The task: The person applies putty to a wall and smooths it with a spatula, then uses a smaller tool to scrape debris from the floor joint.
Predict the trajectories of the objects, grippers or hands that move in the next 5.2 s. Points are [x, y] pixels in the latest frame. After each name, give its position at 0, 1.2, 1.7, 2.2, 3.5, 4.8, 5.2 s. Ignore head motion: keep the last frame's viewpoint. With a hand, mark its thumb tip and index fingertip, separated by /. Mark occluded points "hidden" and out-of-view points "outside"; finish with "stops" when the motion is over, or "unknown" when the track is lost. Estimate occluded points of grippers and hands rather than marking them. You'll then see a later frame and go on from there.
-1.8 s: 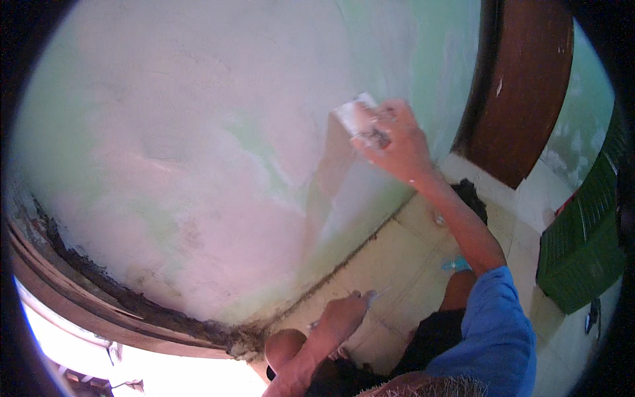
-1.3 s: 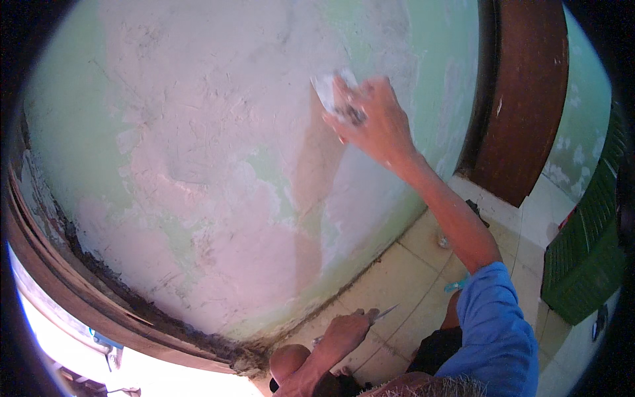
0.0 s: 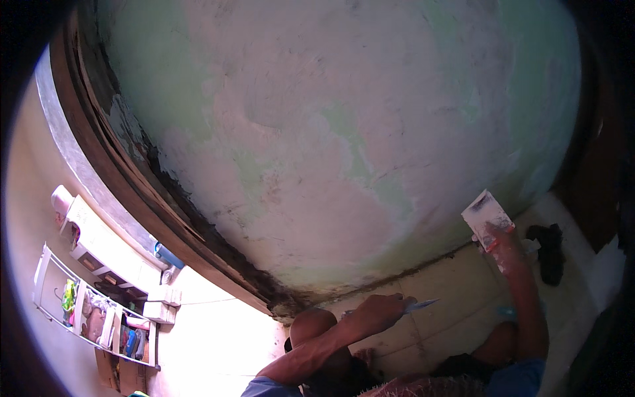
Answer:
rectangular scraper with orange grip: [488, 219] [476, 226] [472, 237] [462, 246] [450, 287] [551, 292] [541, 326]
wide putty knife with teal handle: [411, 307] [404, 275] [410, 274] [412, 269] [407, 274] [403, 272] [441, 283]
left hand: [398, 311]/[406, 305] [405, 279]/[401, 271] [405, 279]/[402, 273] [418, 289]/[418, 266] [414, 286]/[413, 264] [406, 288]/[405, 265] [439, 285]/[447, 270]
right hand: [489, 228]/[484, 220] [478, 231]/[475, 223] [475, 235]/[474, 232] [467, 244]/[467, 240] [449, 271]/[447, 274] [558, 298]/[556, 298] [548, 336]/[550, 335]

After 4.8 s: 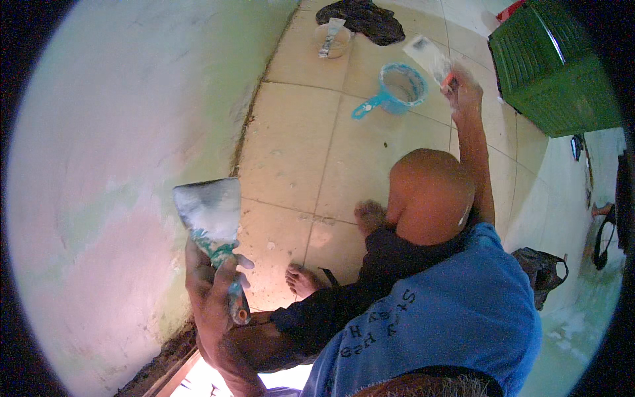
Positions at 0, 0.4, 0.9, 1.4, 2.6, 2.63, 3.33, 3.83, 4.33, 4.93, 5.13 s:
rectangular scraper with orange grip: [432, 63] [452, 108] [456, 129] [399, 86] hidden hidden hidden hidden hidden hidden hidden
wide putty knife with teal handle: [217, 240] [271, 185] [375, 101] [377, 88] stops
left hand: [235, 264]/[211, 230] [269, 202]/[264, 165] [358, 85]/[364, 89] [317, 148]/[318, 138] [273, 126]/[287, 96] [271, 129]/[284, 93] [269, 127]/[287, 109] [287, 119]/[293, 102] [298, 118]/[298, 105] [300, 130]/[307, 130] [284, 131]/[288, 132]
right hand: [448, 66]/[444, 66] [474, 117]/[473, 110] [479, 137]/[477, 130] [403, 72]/[406, 61] [302, 17]/[232, 53] [296, 6]/[225, 46] [175, 107]/[166, 83] [208, 117]/[192, 95] [231, 121]/[218, 105] [273, 58]/[258, 45] [351, 17]/[352, 2]

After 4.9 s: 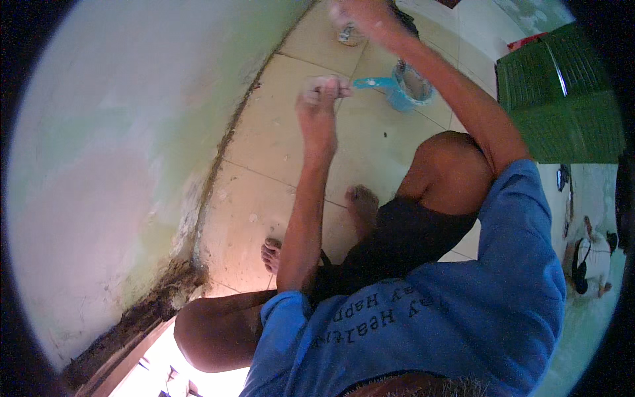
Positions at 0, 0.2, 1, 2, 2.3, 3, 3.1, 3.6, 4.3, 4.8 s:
wide putty knife with teal handle: [403, 73] [403, 73] [403, 73] [425, 50] [341, 165] [345, 195] [353, 203] [315, 186] [234, 290] [232, 248]
left hand: [330, 81]/[335, 85] [307, 84]/[310, 87] [314, 118]/[316, 122] [374, 136]/[371, 131] [370, 216]/[369, 210] [249, 257]/[250, 256] [254, 256]/[254, 256] [265, 266]/[271, 266] [242, 297]/[247, 299] [249, 260]/[252, 253]
right hand: [328, 7]/outside [392, 4]/outside [389, 84]/[386, 81] [463, 94]/[462, 79] [370, 179]/[359, 168] [374, 201]/[360, 185] [378, 213]/[365, 198] [339, 193]/[331, 186] [316, 232]/[311, 229] [302, 216]/[294, 207]

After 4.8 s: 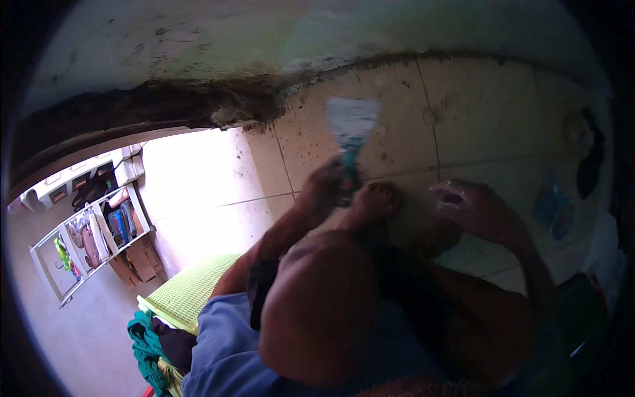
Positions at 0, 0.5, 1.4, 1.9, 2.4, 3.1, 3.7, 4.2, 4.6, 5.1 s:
wide putty knife with teal handle: [350, 140] [323, 136] [293, 116] [294, 115] [300, 120] [294, 137] [303, 106] [313, 111] [393, 88] [381, 89]
left hand: [347, 167]/[355, 162] [322, 163]/[334, 158] [309, 181]/[315, 178] [309, 179]/[316, 177] [308, 178]/[315, 174] [307, 184]/[314, 179] [310, 179]/[317, 175] [315, 178]/[322, 174] [308, 180]/[316, 176] [309, 177]/[316, 173]
right hand: [443, 207]/[440, 186] [329, 164]/[326, 174] [292, 131]/[294, 145] [290, 130]/[293, 142] [302, 142]/[306, 152] [304, 145]/[311, 135] [311, 100]/[327, 107] [324, 108]/[339, 115] [411, 89]/[414, 103] [409, 91]/[408, 96]

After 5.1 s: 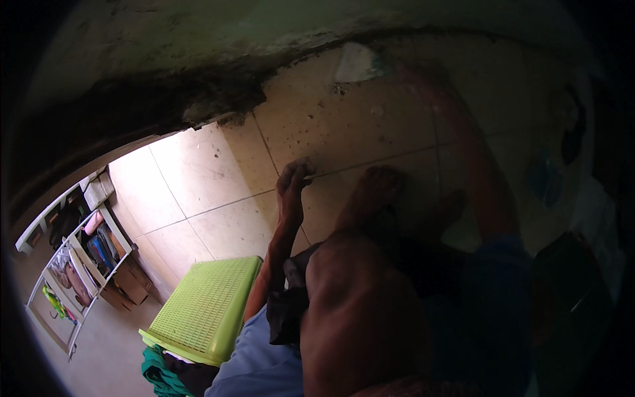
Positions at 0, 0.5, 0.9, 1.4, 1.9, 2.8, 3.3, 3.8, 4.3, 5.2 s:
wide putty knife with teal handle: [369, 66] [352, 71] [378, 93] [410, 66] [396, 112] [388, 95] [396, 161] [383, 136] [422, 159] [481, 173]
left hand: [301, 168]/[306, 162] [314, 164]/[320, 157] [316, 167]/[326, 165] [330, 174]/[336, 171] [337, 165]/[343, 161] [338, 156]/[345, 152] [362, 187]/[368, 190] [359, 179]/[362, 185] [359, 183]/[363, 189] [363, 171]/[367, 175]
right hand: [402, 67]/[398, 72] [378, 77]/[376, 78] [407, 100]/[405, 100] [428, 91]/[429, 86] [406, 122]/[401, 128] [391, 97]/[389, 116] [400, 176]/[394, 180] [387, 151]/[377, 159] [428, 188]/[422, 192] [487, 196]/[479, 193]

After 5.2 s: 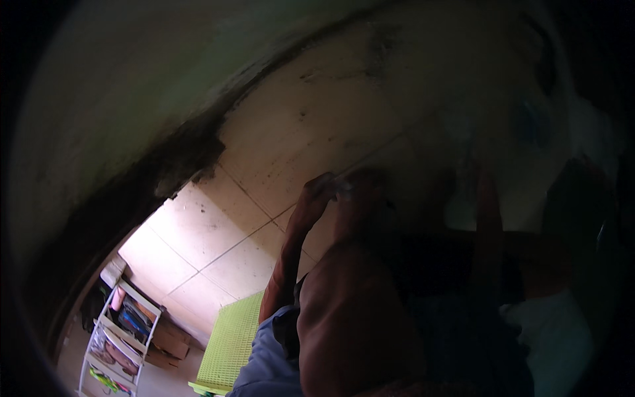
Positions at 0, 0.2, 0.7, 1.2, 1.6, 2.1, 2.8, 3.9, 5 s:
wide putty knife with teal handle: [462, 141] [465, 165] [498, 181] [391, 102] [340, 58] [303, 76] [384, 42] [370, 63] [450, 11]
left hand: [338, 184]/[345, 186] [358, 180]/[362, 182] [355, 181]/[359, 177] [359, 179]/[363, 182] [340, 188]/[347, 188] [335, 185]/[341, 186] [329, 188]/[335, 188] [382, 206]/[390, 191] [393, 190]/[379, 174]
right hand: [474, 163]/[466, 162] [475, 180]/[471, 171] [498, 194]/[495, 194] [426, 118]/[425, 95] [379, 76]/[364, 64] [362, 118]/[346, 106] [412, 81]/[398, 67] [406, 62]/[398, 51] [468, 13]/[469, 8]

